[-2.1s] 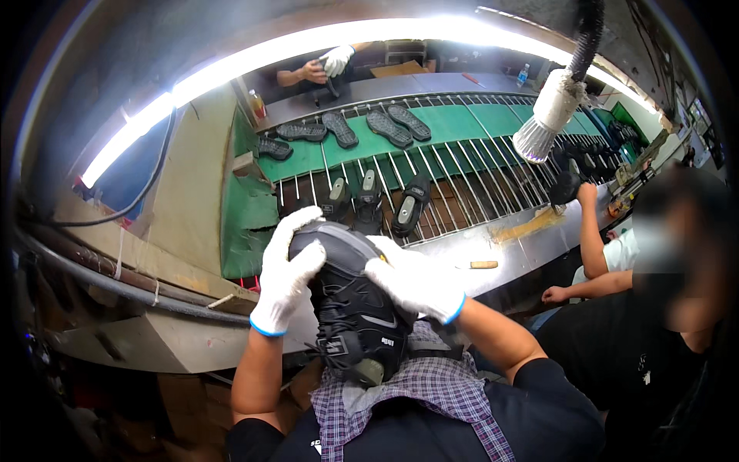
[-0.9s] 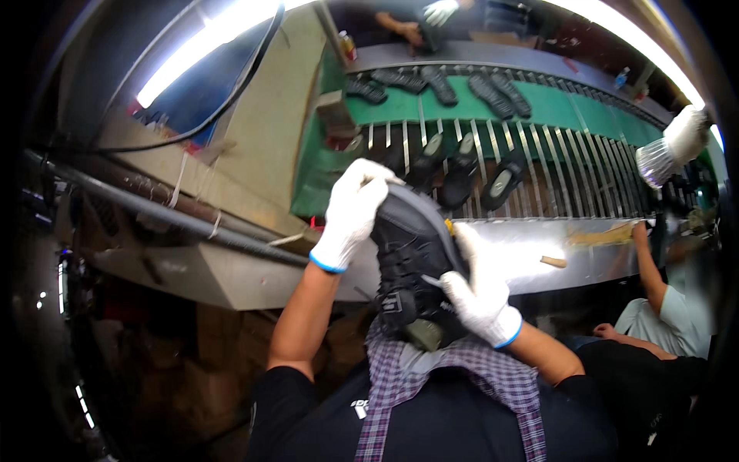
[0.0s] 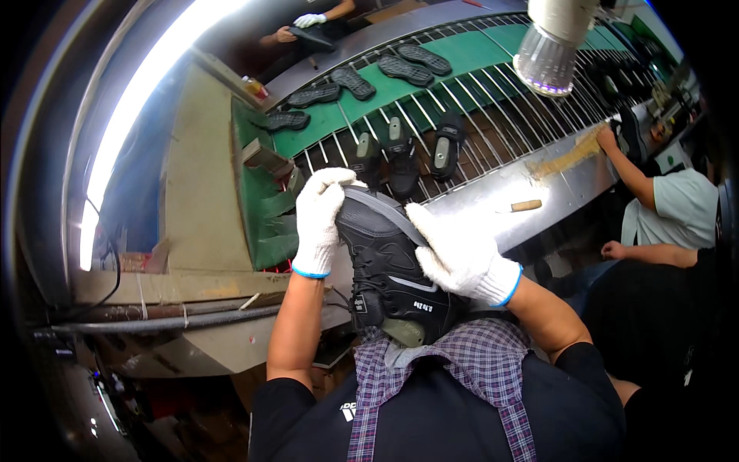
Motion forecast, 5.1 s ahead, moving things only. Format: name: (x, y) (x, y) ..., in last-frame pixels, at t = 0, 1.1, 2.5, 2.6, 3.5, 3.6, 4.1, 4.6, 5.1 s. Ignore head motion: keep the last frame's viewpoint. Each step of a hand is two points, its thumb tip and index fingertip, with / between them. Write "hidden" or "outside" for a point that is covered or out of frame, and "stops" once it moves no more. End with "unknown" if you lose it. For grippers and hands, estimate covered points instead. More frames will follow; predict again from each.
black sneaker with gray sole: (390, 266) (415, 256) (386, 243) (399, 248) (391, 223) (388, 224) (389, 226) (403, 242) (414, 241)
left hand: (340, 187)/(349, 176) (402, 154)/(399, 132) (373, 257)/(344, 215) (396, 263)/(374, 217) (387, 219)/(364, 188) (383, 220)/(360, 191) (386, 223)/(357, 193) (398, 256)/(375, 216) (413, 270)/(384, 229)
right hand: (424, 250)/(415, 204) (420, 168)/(402, 155) (426, 270)/(431, 233) (421, 281)/(427, 246) (422, 232)/(416, 223) (420, 234)/(414, 223) (416, 240)/(412, 222) (421, 205)/(408, 193) (444, 216)/(426, 203)

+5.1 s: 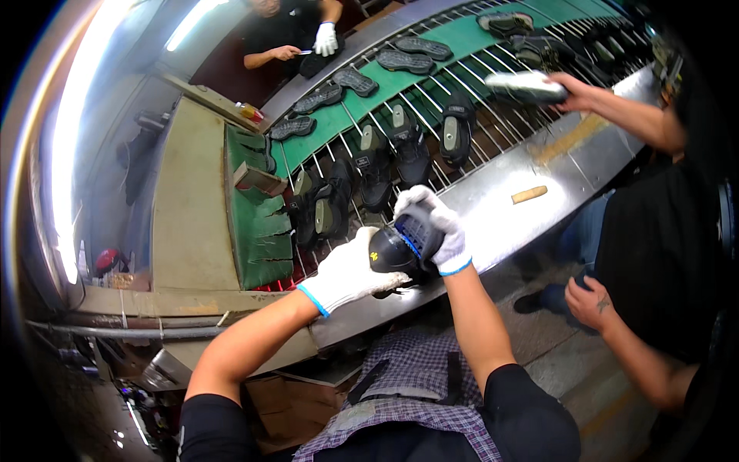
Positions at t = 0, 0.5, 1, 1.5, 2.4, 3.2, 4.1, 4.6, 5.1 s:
black sneaker with gray sole: (402, 247) (400, 247) (409, 252) (375, 244) (379, 234) (381, 250) (435, 317) (388, 326) (335, 339)
left hand: (402, 282)/(372, 234) (409, 259)/(374, 223) (421, 269)/(388, 230) (369, 243)/(345, 221) (362, 226)/(352, 203) (373, 255)/(348, 223) (435, 363)/(444, 345) (334, 310)/(337, 292) (293, 301)/(328, 291)
right hand: (434, 214)/(412, 200) (410, 214)/(398, 198) (402, 215)/(403, 215) (409, 214)/(409, 211) (403, 232)/(406, 221) (415, 232)/(414, 220) (461, 328)/(468, 311) (412, 353)/(417, 320) (348, 323)/(347, 312)

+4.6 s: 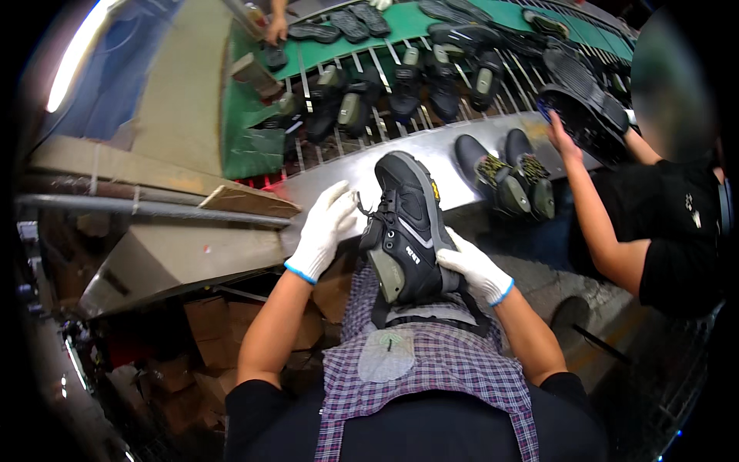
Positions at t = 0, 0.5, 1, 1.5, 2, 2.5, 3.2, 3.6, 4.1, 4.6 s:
black sneaker with gray sole: (406, 229) (358, 231) (411, 186) (398, 148) (349, 148) (351, 162) (387, 178) (398, 175) (403, 147) (398, 139)
left hand: (360, 200)/(356, 185) (316, 182)/(353, 180) (396, 125)/(417, 126) (371, 95)/(391, 92) (305, 117)/(324, 108) (313, 124)/(341, 117) (345, 158)/(370, 163) (337, 211)/(348, 215) (330, 214)/(340, 217) (329, 221)/(337, 222)
right hand: (436, 256)/(430, 230) (386, 211)/(374, 204) (429, 169)/(432, 149) (436, 150)/(421, 136) (382, 143)/(375, 128) (379, 149)/(374, 137) (400, 177)/(398, 167) (410, 176)/(407, 166) (416, 145)/(407, 144) (411, 131)/(401, 135)

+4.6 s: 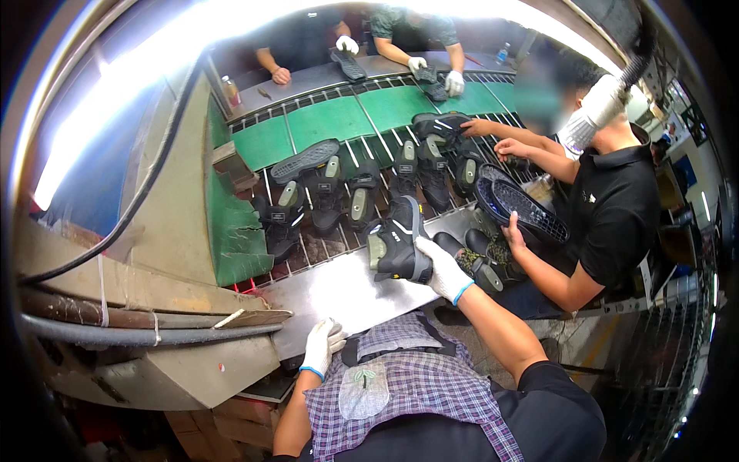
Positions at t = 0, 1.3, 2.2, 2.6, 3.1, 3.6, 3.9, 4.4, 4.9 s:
black sneaker with gray sole: (401, 243) (378, 139) hidden hidden hidden hidden hidden hidden hidden
gray rubber sole: (305, 161) (305, 161) hidden hidden hidden hidden (368, 93) (404, 126) (354, 273)
left hand: (326, 320)/(331, 320) (333, 346)/(332, 345) (431, 375)/(441, 374) (428, 371)/(435, 369) (424, 370)/(428, 370) (424, 370)/(425, 369) (413, 370)/(414, 367) (399, 370)/(398, 369) (384, 283)/(355, 293)
right hand: (419, 238)/(403, 238) (322, 218)/(321, 221) (321, 144)/(328, 135) (298, 143)/(286, 114) (349, 164)/(326, 180) (328, 128)/(324, 115) (367, 102)/(367, 103) (401, 129)/(393, 132) (373, 186)/(371, 180)

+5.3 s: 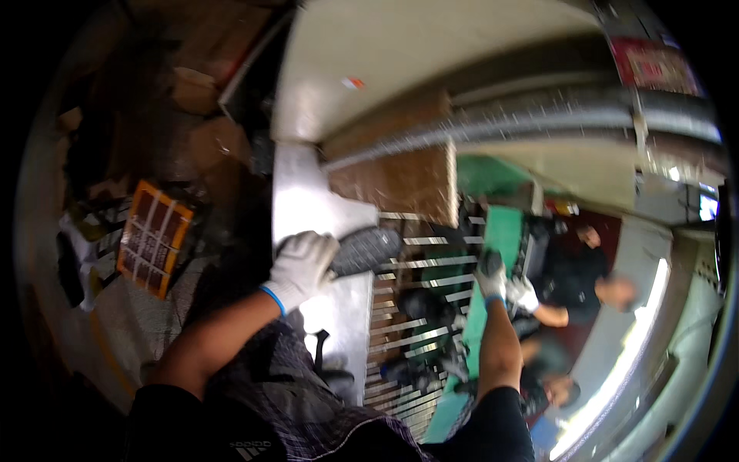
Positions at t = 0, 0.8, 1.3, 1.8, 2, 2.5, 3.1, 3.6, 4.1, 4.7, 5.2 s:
gray rubber sole: (352, 253) (359, 259) (357, 257) (356, 255) (347, 262) (331, 244) (360, 232) stops
gray rubber sole: (492, 266) hidden hidden (430, 276) (357, 302) (375, 323) (356, 298) (358, 305) (364, 296) (358, 310) (358, 310)
black laced shoe upper on a last: (404, 372) (404, 372) (404, 372) (404, 372) (404, 372) (404, 372) (404, 372) (392, 390) (394, 378) (382, 398) (389, 347)
left hand: (332, 274)/(332, 241) (336, 277)/(340, 246) (334, 279)/(340, 247) (336, 285)/(348, 252) (333, 282)/(344, 259) (364, 270)/(370, 254) (347, 285)/(364, 267) (329, 284)/(351, 259) (331, 273)/(347, 248) (373, 370)/(419, 349) (409, 401)/(433, 389)
right hand: (475, 273)/(497, 261) (472, 270)/(498, 262) (476, 275)/(497, 272) (432, 336)/(444, 332) (364, 339)/(362, 331) (337, 329)/(339, 308) (384, 369)/(378, 360) (391, 398)/(379, 399) (389, 374)/(391, 378) (411, 434)/(431, 429) (402, 419)/(424, 412)

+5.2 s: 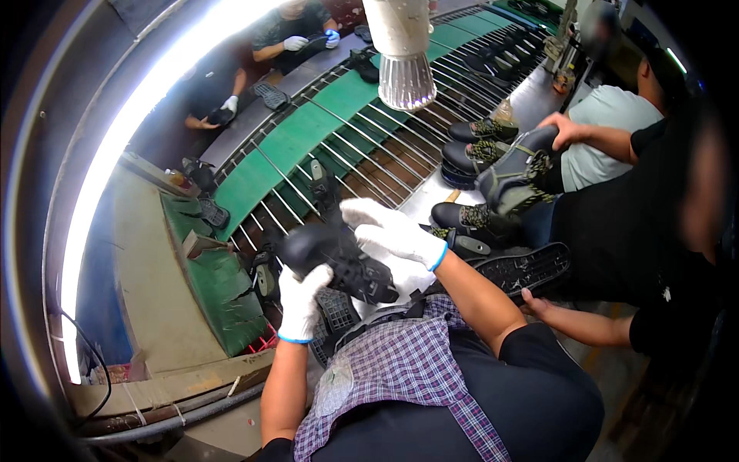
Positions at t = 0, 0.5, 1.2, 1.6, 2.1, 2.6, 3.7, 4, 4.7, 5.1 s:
gray rubber sole: (338, 314) (338, 314) (336, 290) (348, 319) (361, 327) (360, 328) (296, 318) (298, 345) (278, 311) (263, 309)
black laced shoe upper on a last: (337, 263) (400, 269) (422, 292) (412, 301) (410, 338) (402, 340) (346, 344) (339, 339) (369, 301) (359, 295)
left hand: (328, 268)/(315, 243) (299, 263)/(279, 248) (328, 254)/(323, 253) (349, 286)/(343, 264) (387, 330)/(372, 293) (389, 339)/(371, 298) (329, 349)/(294, 276) (315, 312)/(303, 267) (335, 287)/(316, 250) (330, 288)/(308, 241)
right hand: (356, 237)/(344, 208) (408, 246)/(384, 249) (442, 261)/(415, 266) (422, 276)/(405, 279) (430, 305)/(410, 317) (422, 310)/(406, 318) (373, 296)/(346, 304) (361, 307)/(365, 307) (348, 263)/(318, 216) (332, 245)/(309, 215)

